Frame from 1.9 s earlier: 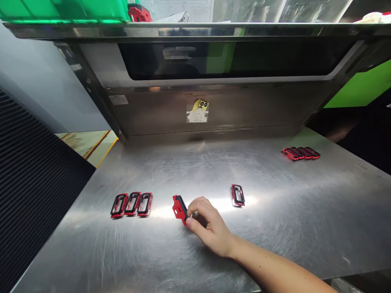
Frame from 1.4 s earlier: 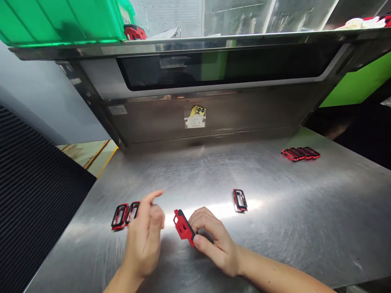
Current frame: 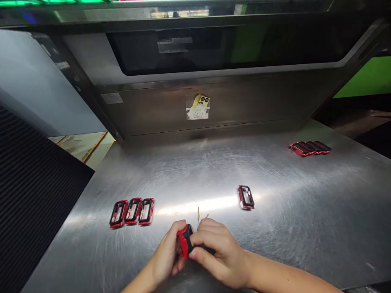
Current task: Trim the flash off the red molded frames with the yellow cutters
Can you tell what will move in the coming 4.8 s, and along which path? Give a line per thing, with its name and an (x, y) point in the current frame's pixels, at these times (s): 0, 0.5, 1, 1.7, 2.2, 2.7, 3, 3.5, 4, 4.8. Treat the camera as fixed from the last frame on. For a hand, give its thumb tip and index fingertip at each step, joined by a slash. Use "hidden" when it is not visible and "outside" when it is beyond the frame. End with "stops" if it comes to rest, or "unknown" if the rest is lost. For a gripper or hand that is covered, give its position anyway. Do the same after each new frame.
red and black molded frame: (186, 241) (186, 239) (183, 232) (185, 232) (188, 237) (185, 230) (184, 233) (185, 233) (190, 232) (195, 265)
left hand: (187, 221)/(187, 252) (183, 219)/(189, 240) (180, 211)/(185, 244) (183, 211)/(188, 251) (187, 217)/(191, 249) (177, 230)/(192, 236) (176, 232)/(194, 238) (176, 227)/(189, 246) (177, 229)/(188, 225) (191, 274)/(185, 247)
right hand: (193, 255)/(187, 259) (195, 250)/(190, 256) (192, 247)/(182, 240) (188, 241)/(183, 240) (187, 265)/(190, 253) (204, 229)/(193, 243) (203, 237)/(191, 244) (201, 240)/(190, 246) (191, 258)/(191, 253) (206, 263)/(186, 256)

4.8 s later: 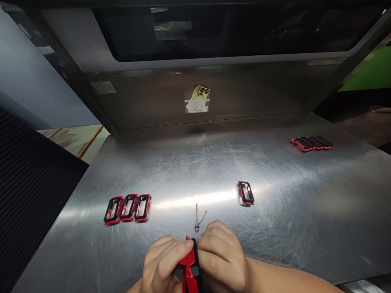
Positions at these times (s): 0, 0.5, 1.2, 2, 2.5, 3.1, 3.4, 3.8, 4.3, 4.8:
red and black molded frame: (191, 267) (184, 248) (187, 244) (186, 247) (186, 243) (189, 242) (189, 242) (182, 239) (175, 230) (171, 223)
left hand: (188, 277)/(182, 246) (170, 241)/(183, 255) (184, 228)/(182, 248) (181, 221)/(196, 248) (180, 221)/(189, 244) (187, 231)/(190, 231) (174, 224)/(188, 221) (177, 217)/(190, 218) (172, 211)/(179, 231) (169, 206)/(170, 229)
right hand: (203, 266)/(182, 258) outside/(189, 273) (182, 291)/(196, 270) outside/(187, 216) (180, 279)/(186, 211) outside/(192, 214) outside/(187, 218) (178, 292)/(183, 215) (194, 238)/(184, 204) (204, 219)/(201, 217)

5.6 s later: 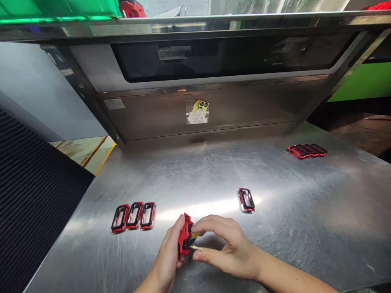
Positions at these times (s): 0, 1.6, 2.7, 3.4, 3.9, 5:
red and black molded frame: (185, 234) hidden (186, 235) (185, 236) (183, 237) (186, 248)
yellow cutters: (195, 242) (204, 215) (196, 244) (208, 216) (204, 232) hidden
right hand: (196, 262)/(191, 240) (203, 222)/(204, 210) (194, 251)/(195, 250) (207, 219)/(219, 218) (206, 225)/(195, 215) (204, 235)/(186, 220)

